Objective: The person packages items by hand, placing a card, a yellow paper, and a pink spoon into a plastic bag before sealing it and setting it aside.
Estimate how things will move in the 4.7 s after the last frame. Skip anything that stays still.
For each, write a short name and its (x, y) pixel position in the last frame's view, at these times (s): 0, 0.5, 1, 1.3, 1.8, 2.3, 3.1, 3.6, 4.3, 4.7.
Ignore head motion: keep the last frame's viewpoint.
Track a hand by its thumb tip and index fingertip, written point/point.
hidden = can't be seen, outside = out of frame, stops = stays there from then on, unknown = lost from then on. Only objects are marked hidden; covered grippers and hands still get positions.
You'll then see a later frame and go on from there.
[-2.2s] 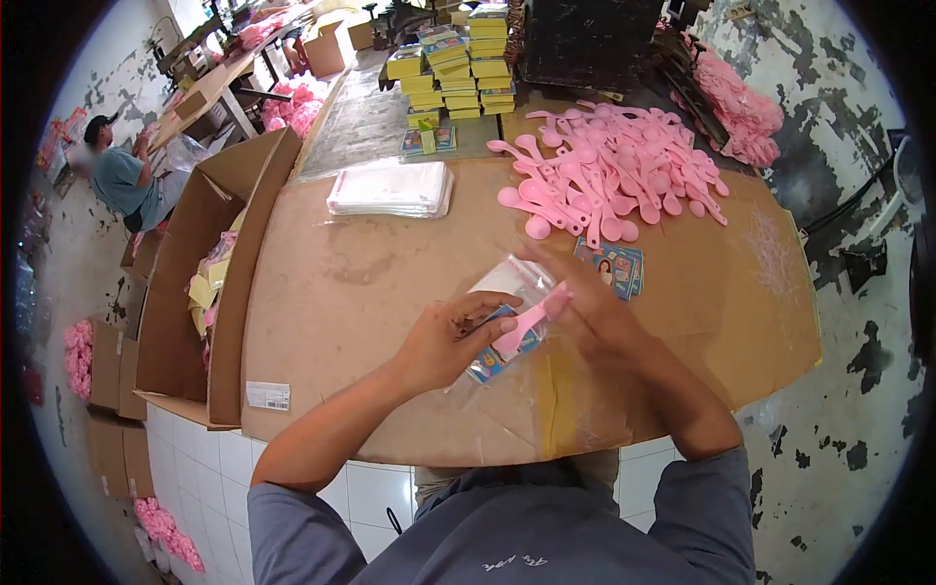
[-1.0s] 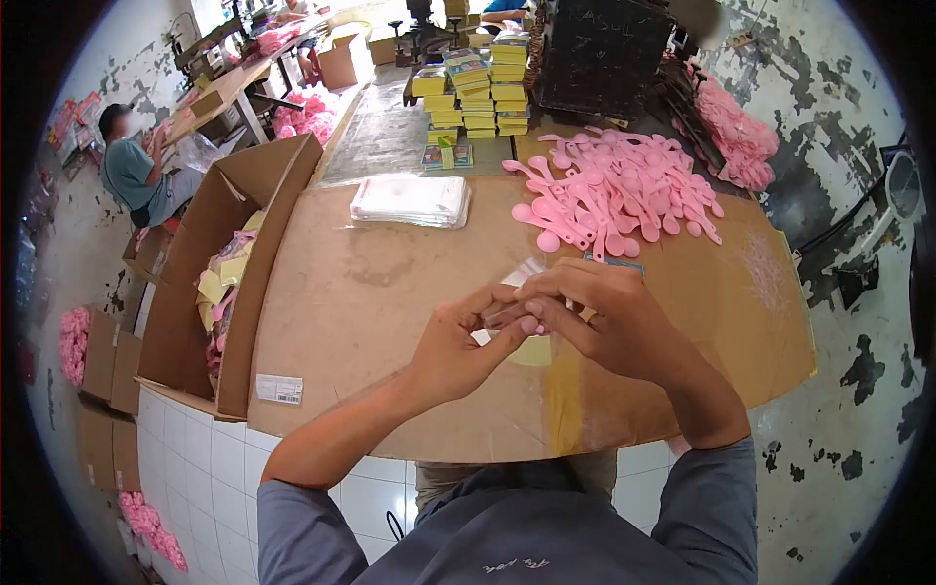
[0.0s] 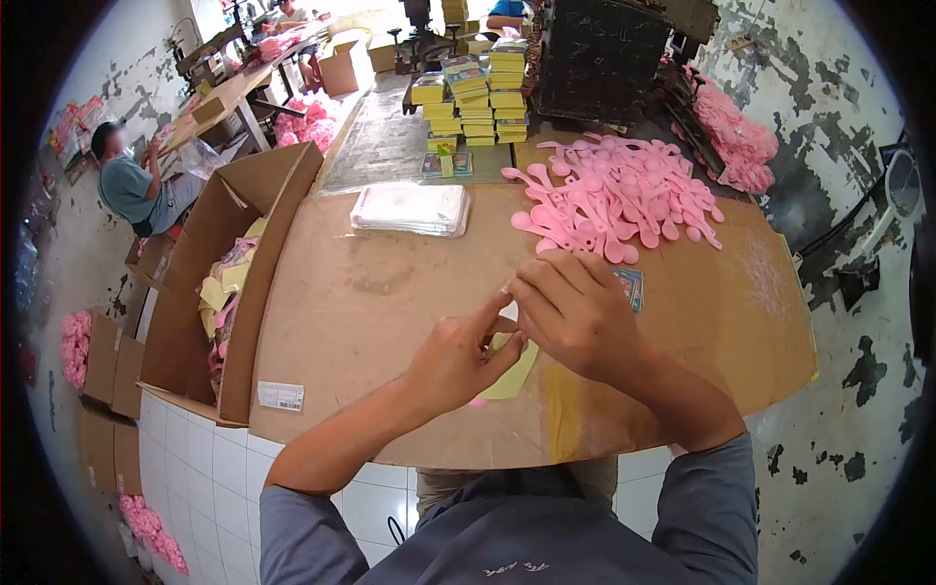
clear plastic bag: (507, 363) (498, 343) (506, 339) (514, 341) (528, 334) (532, 339) (518, 320) (238, 240) hidden hidden
blue picture card with yellow back: (507, 371) (498, 354) (506, 346) (514, 351) (528, 337) (532, 340) (522, 324) hidden hidden hidden
pink plastic spoon: (478, 401) (485, 390) (500, 384) (503, 388) (517, 375) (517, 377) (528, 366) (237, 243) hidden hidden
clear plastic bag: (526, 293) (526, 293) (526, 293) (526, 293) (526, 293) (526, 293) (526, 293) (526, 293) (526, 293) (526, 312)
blue picture card with yellow back: (627, 288) (627, 288) (627, 288) (627, 288) (627, 288) (627, 288) (627, 288) (627, 288) (616, 275) (549, 337)
left hand: (520, 342)/(515, 289) (502, 314)/(506, 288) (502, 306)/(504, 288) (509, 309)/(513, 295) (502, 311)/(510, 301) (498, 320)/(509, 309) (506, 331)/(509, 314) (264, 222)/(285, 195) (497, 302)/(489, 287) (499, 305)/(493, 293)
right hand: (528, 306)/(528, 290) (758, 255)/(760, 262) (716, 250)/(711, 234) (537, 331)/(526, 307) (553, 306)/(542, 300) (563, 307)/(550, 307) (552, 323)/(541, 293) (632, 267)/(632, 247) (621, 274)/(619, 266) (552, 340)/(546, 331)

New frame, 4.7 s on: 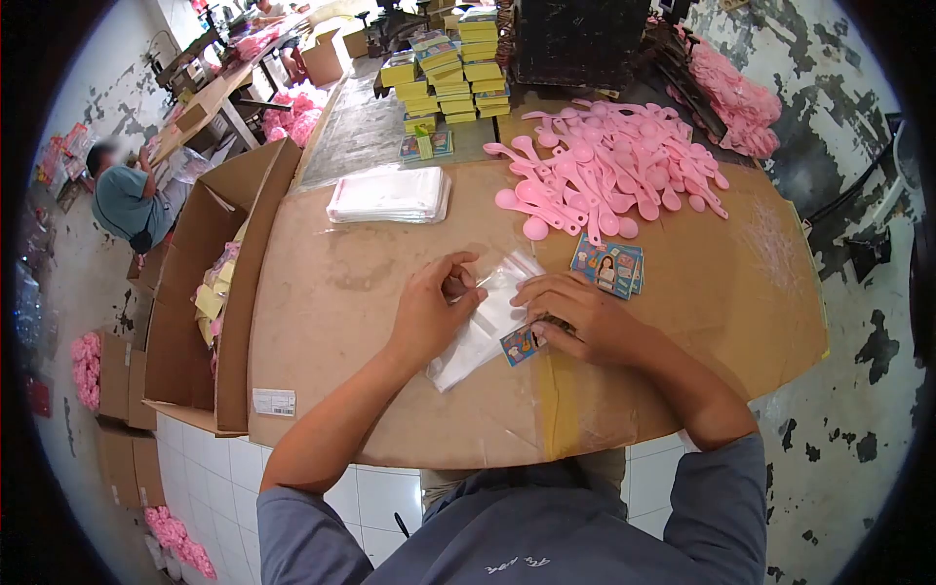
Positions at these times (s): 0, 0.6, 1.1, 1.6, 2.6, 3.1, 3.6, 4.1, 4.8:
clear plastic bag: (483, 325) (480, 323) (479, 324) (514, 335) (483, 346) (467, 343) (486, 345) (489, 345) (475, 385)
blue picture card with yellow back: (524, 342) (531, 338) (547, 298) (518, 334) (486, 341) (474, 338) (486, 347) (488, 357) (471, 405)
pink plastic spoon: hidden hidden hidden hidden (610, 200) (554, 253) (544, 293) (536, 289) (481, 379)
left hand: (484, 294)/(476, 282) (475, 290)/(472, 281) (472, 292)/(466, 265) (506, 335)/(506, 294) (497, 324)/(501, 285) (489, 309)/(494, 281) (494, 326)/(502, 304) (501, 323)/(509, 301) (500, 343)/(524, 320)
right hand: (541, 332)/(534, 322) (543, 330)/(532, 315) (555, 300)/(549, 281) (541, 321)/(528, 296) (598, 207)/(601, 192) (605, 231)/(596, 225) (579, 260)/(571, 239) (572, 258)/(574, 241) (563, 318)/(527, 280)

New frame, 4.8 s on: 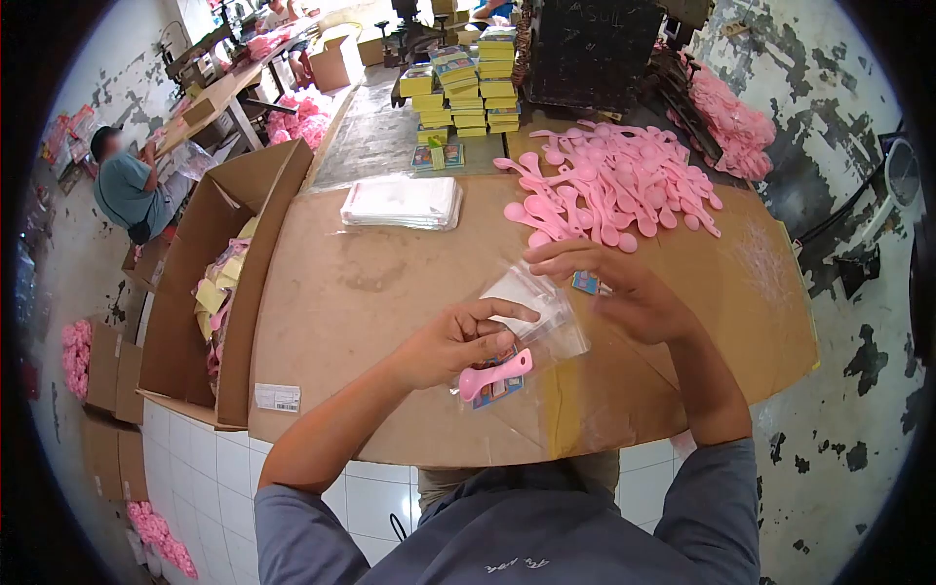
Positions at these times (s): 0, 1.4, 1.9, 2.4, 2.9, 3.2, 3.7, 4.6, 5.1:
clear plastic bag: (510, 363) (523, 371) (518, 340) (524, 336) (524, 333) (531, 336) (531, 342) (528, 309) (213, 235)
blue picture card with yellow back: (499, 388) (521, 384) (521, 360) (524, 346) (525, 345) (531, 343) (530, 346) (529, 314) hidden
pink plastic spoon: (494, 374) hidden hidden hidden hidden hidden hidden hidden (212, 234)
left hand: (514, 340)/(535, 321) (522, 348)/(523, 293) (503, 315)/(513, 289) (504, 310)/(518, 305) (500, 309)/(510, 299) (500, 313)/(511, 301) (499, 311)/(511, 304) (506, 313)/(509, 288) (293, 211)/(313, 188)
right hand: (574, 317)/(545, 281) (540, 309)/(533, 293) (769, 248)/(764, 245) (679, 266)/(678, 241) (545, 306)/(537, 297) (556, 304)/(544, 298) (558, 310)/(548, 303) (552, 325)/(539, 300) (619, 263)/(619, 243)

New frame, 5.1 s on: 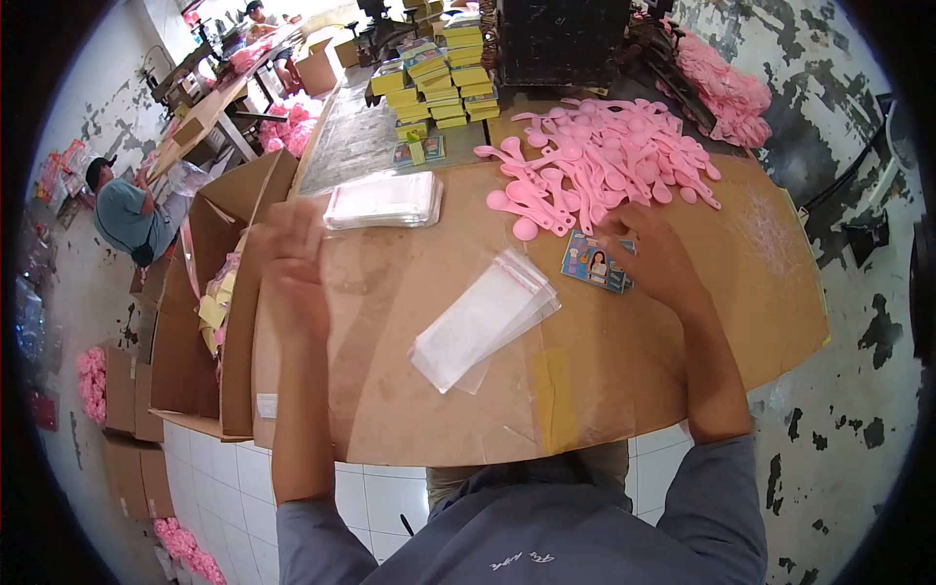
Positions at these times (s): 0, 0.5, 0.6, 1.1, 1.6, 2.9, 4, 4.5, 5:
clear plastic bag: (481, 319) (490, 318) (489, 317) (480, 320) (471, 321) (484, 345) (470, 340) stops
blue picture card with yellow back: (595, 262) (597, 260) (598, 252) (554, 258) (540, 262) (483, 327) (455, 339) (449, 332) (455, 326)
pink plastic spoon: hidden hidden hidden hidden hidden hidden (555, 192) (555, 197) (539, 263)
left hand: (263, 228)/(282, 201) (475, 290)/(463, 277) (476, 289)/(465, 281) (478, 294)/(476, 284) (471, 291)/(476, 282) (496, 326)/(499, 296) (482, 306)/(490, 287) (477, 305)/(481, 280) (480, 313)/(481, 283)
right hand: (608, 246)/(606, 224) (616, 258)/(612, 238) (618, 250)/(614, 232) (574, 262)/(567, 238) (562, 272)/(553, 252) (522, 336)/(517, 313) (564, 213)/(573, 201) (582, 186)/(583, 180) (563, 212)/(560, 208)

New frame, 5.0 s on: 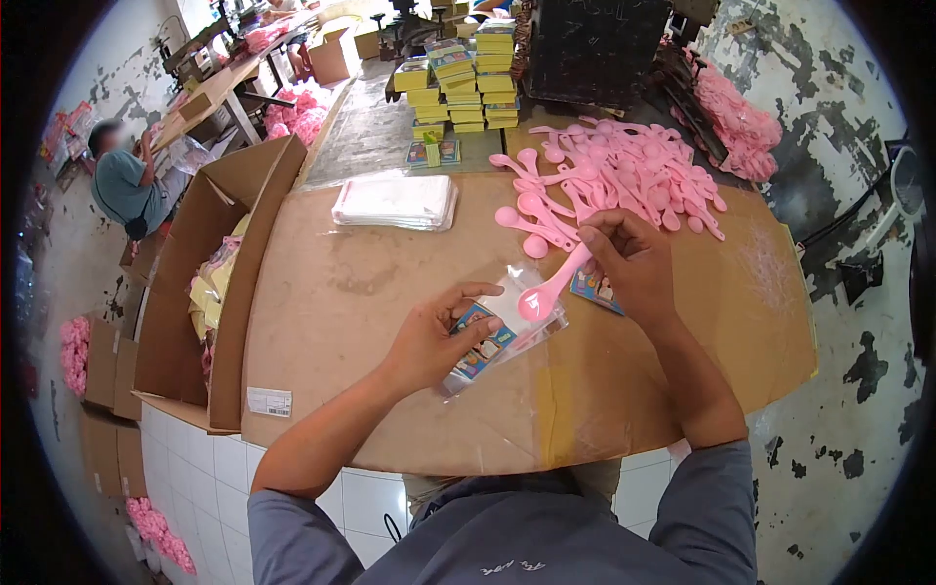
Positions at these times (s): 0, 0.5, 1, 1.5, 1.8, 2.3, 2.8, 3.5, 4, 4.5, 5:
clear plastic bag: (481, 345) (485, 356) (483, 359) (495, 354) (502, 371) (526, 354) (503, 382) (500, 344) (503, 346) (510, 327) (518, 343)
blue picture card with yellow back: (480, 341) (484, 359) (483, 362) (486, 378) (499, 390) (526, 368) (503, 397) (501, 360) (505, 358) (511, 344) (518, 349)
pink plastic spoon: (557, 282) (540, 301) (541, 307) (482, 368) (499, 377) hidden hidden hidden hidden hidden hidden
left hand: (492, 325)/(494, 295) (498, 336)/(501, 308) (501, 338)/(506, 313) (498, 327)/(510, 312) (496, 339)/(512, 313) (509, 350)/(522, 305) (504, 350)/(503, 295) (490, 317)/(498, 287) (489, 309)/(493, 278) (489, 309)/(499, 286) (491, 317)/(502, 302)
right hand: (587, 234)/(583, 229) (571, 252)/(569, 247) (566, 258)/(565, 250) (550, 286)/(530, 265) (543, 341)/(532, 332) (542, 320)/(533, 308) (523, 311)/(517, 294) (762, 249)/(760, 236) (670, 264)/(670, 236) (533, 326)/(520, 306) (545, 310)/(532, 303)

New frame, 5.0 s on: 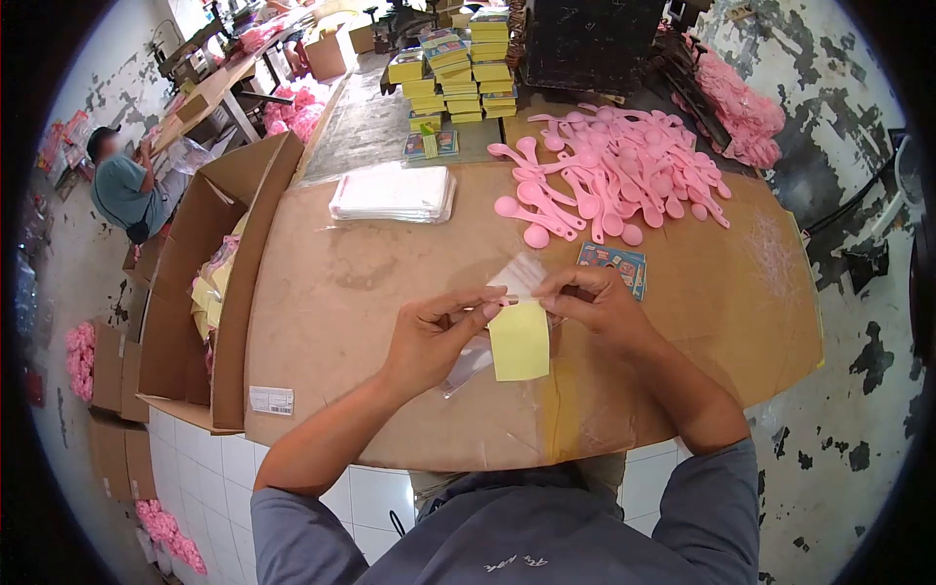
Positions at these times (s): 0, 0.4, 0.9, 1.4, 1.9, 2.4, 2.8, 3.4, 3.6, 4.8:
clear plastic bag: (519, 336) (520, 338) (520, 343) (514, 332) (359, 223) hidden hidden hidden hidden hidden
blue picture card with yellow back: (519, 342) (520, 342) (520, 347) (514, 338) (359, 223) hidden hidden hidden hidden hidden
clear plastic bag: (472, 358) (472, 358) (472, 358) (472, 358) (472, 358) (472, 358) (497, 326) (482, 322) (485, 333) (481, 339)
blue picture card with yellow back: (614, 268) (614, 268) (614, 268) (614, 268) (614, 268) (610, 272) (577, 320) (544, 304) (572, 278) (483, 337)
left hand: (490, 310)/(501, 294) (483, 303)/(504, 301) (494, 313)/(506, 302) (486, 306)/(497, 288) (316, 229)/(339, 201) (494, 306)/(481, 287) (484, 297)/(479, 290) (468, 290)/(468, 259) (492, 311)/(485, 272) (490, 310)/(493, 282)
right hand: (546, 301)/(533, 294) (549, 303)/(537, 299) (544, 305)/(538, 297) (538, 331)/(523, 291) (589, 271)/(583, 245) (624, 268)/(621, 247) (585, 304)/(575, 293) (562, 307)/(552, 283) (578, 276)/(569, 255) (562, 235)/(555, 217)

